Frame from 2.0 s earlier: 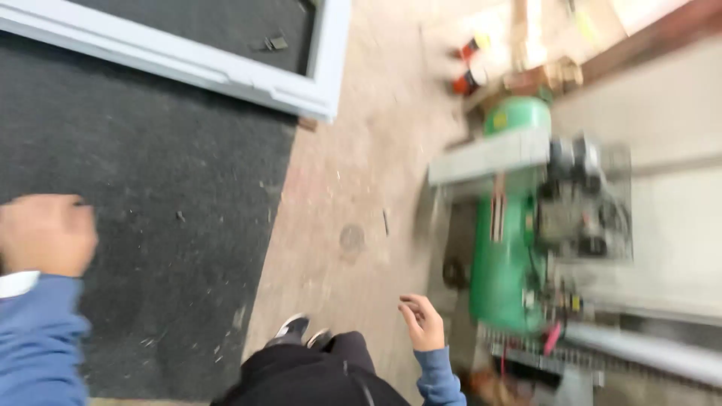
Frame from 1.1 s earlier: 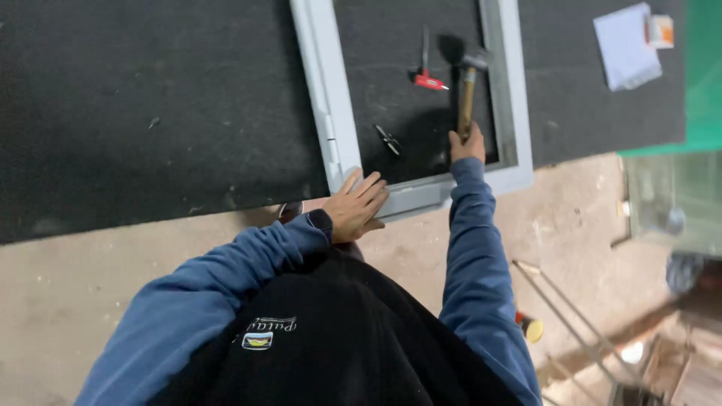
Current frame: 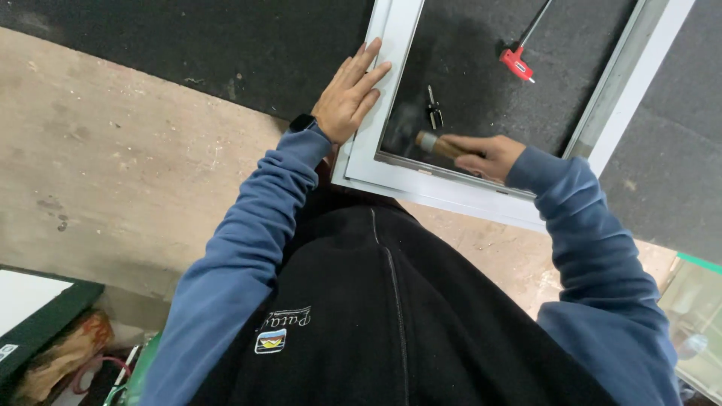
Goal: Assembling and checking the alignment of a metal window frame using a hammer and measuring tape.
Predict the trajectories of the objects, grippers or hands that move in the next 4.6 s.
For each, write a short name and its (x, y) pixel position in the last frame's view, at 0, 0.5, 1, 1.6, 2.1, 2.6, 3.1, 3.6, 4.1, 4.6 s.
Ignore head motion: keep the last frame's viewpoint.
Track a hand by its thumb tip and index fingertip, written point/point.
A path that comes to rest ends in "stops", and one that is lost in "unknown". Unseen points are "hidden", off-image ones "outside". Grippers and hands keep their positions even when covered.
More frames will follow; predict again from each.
rubber mallet with wooden handle: (435, 144) (443, 128) (524, 99) (470, 142) (533, 90) (531, 118) stops
yellow tape measure: hidden hidden hidden hidden hidden outside (273, 12) (309, 217) (327, 239) (328, 238)
white hinged metal window sash: (519, 65) (519, 65) (519, 65) (526, 64) outside stops
left hand: (375, 93)/(388, 63) (375, 93)/(387, 64) (298, 166)/(301, 159) (364, 185)/(359, 161) (312, 194)/(316, 186) outside (263, 15)/outside (317, 167)/(326, 166) (345, 166)/(351, 166) (351, 163)/(354, 163)
right hand: (461, 153)/(447, 128) (461, 151)/(449, 125) (522, 134)/(525, 103) (488, 170)/(482, 139) (524, 122)/(544, 97) (483, 162)/(503, 149) (275, 170)/(329, 162) (302, 201)/(320, 206) (333, 228)/(334, 229) (337, 226)/(336, 229)

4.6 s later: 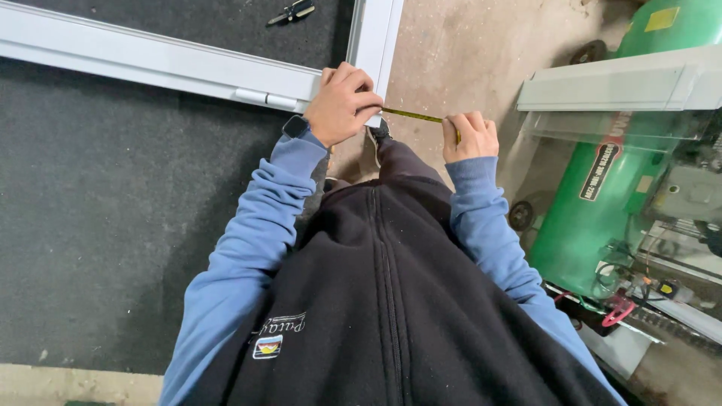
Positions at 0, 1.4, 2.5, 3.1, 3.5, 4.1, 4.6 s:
yellow tape measure: (458, 131) (457, 128) (277, 401) outside outside outside outside
left hand: (377, 112)/(377, 107) (376, 107)/(377, 107) outside outside outside outside outside
right hand: (446, 120)/(449, 121) (446, 117)/(447, 117) (271, 358)/(268, 359) outside outside outside outside

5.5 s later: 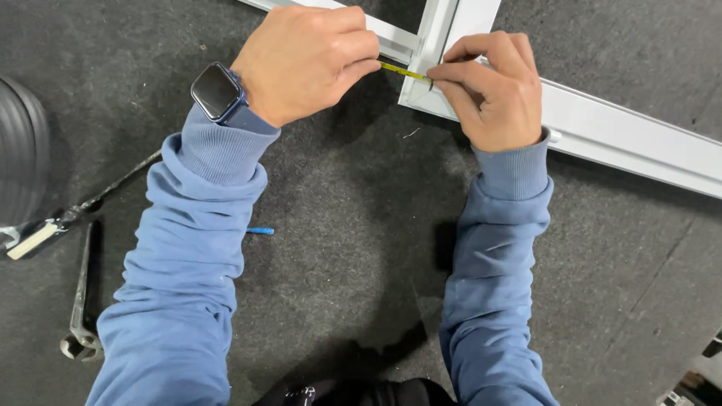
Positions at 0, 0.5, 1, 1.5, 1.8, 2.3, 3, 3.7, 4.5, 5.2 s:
yellow tape measure: (367, 62) (366, 66) (364, 69) (364, 70) (371, 204) (504, 337) (559, 391) stops
white hinged metal window sash: (615, 79) (615, 79) (615, 79) (615, 79) (615, 79) (615, 79) (615, 79) (615, 79) (615, 79) outside
left hand: (377, 70)/(355, 62) (376, 74)/(355, 64) (373, 76)/(352, 67) (367, 77)/(353, 69) (410, 208)/(396, 150) (511, 405)/(508, 381) (530, 356)/(522, 355) outside outside outside
right hand: (444, 84)/(438, 75) (446, 87)/(436, 81) (443, 88)/(433, 82) (446, 87)/(434, 79) (477, 199)/(503, 175) outside outside outside outside outside

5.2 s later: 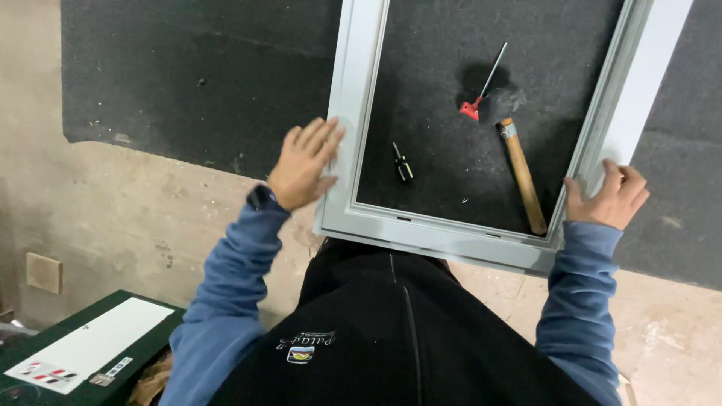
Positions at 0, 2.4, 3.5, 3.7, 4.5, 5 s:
white hinged metal window sash: (491, 85) outside (288, 38) (263, 33) (226, 65) (228, 64)
stubby black screwdriver: (402, 164) (402, 164) (402, 164) (402, 164) (401, 133) (399, 133)
left hand: (334, 177)/(341, 127) outside (131, 77)/(102, 38) (126, 72)/(85, 38) (353, 167)/(368, 104) (355, 162)/(365, 116)
right hand: (569, 182)/(603, 167) (166, 41)/outside (364, 112)/(375, 102) (405, 181)/(423, 156) (406, 141)/(411, 112) (402, 145)/(406, 114)

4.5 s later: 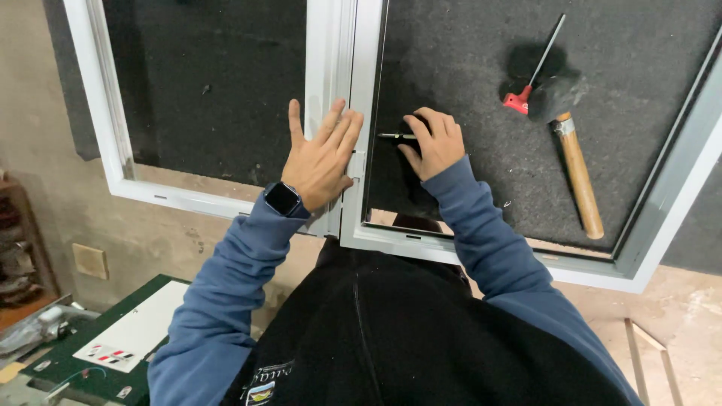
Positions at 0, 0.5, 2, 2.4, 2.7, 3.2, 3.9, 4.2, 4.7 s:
white hinged metal window sash: (205, 68) (211, 65) (206, 92) (197, 99) (194, 100) (194, 99) (192, 100) stops
stubby black screwdriver: (400, 136) (399, 135) (356, 149) (356, 150) (352, 154) (363, 151) (353, 152) stops
left hand: (348, 183)/(357, 115) (349, 177)/(355, 128) (346, 154)/(339, 143) (340, 154)/(337, 144) (338, 153)/(336, 143) (341, 153)/(337, 142) (338, 153)/(334, 142) (337, 154)/(335, 144) (326, 166)/(286, 107)
right hand: (405, 148)/(408, 117) (401, 152)/(403, 119) (365, 150)/(365, 145) (368, 154)/(364, 144) (351, 161)/(357, 147) (369, 143)/(372, 154) (358, 154)/(363, 142) (358, 165)/(356, 149) (356, 159)/(358, 144)

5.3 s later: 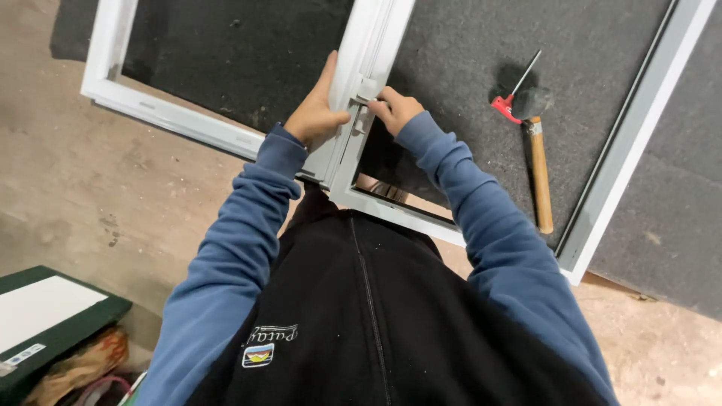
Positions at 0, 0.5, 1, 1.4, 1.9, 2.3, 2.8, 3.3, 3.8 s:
white hinged metal window sash: (235, 45) (238, 32) (235, 31) (227, 27) (232, 14) outside outside outside outside
stubby black screwdriver: (368, 103) (367, 89) (367, 93) (363, 89) (372, 85) (370, 87) (374, 82) (384, 83) (378, 77)
left hand: (344, 114)/(334, 52) (350, 97)/(338, 38) (345, 103)/(334, 43) (339, 103)/(339, 43) (345, 56)/(357, 37) (351, 39)/outside (358, 40)/(361, 37) (363, 49)/(352, 17) (358, 83)/(364, 54)
right hand: (371, 104)/(374, 95) (371, 88)/(374, 81) (370, 92)/(378, 84) (363, 91)/(370, 82) (372, 84)/(379, 76) (371, 94)/(371, 82) (372, 88)/(377, 79) (381, 91)/(385, 76) (375, 84)/(379, 70)

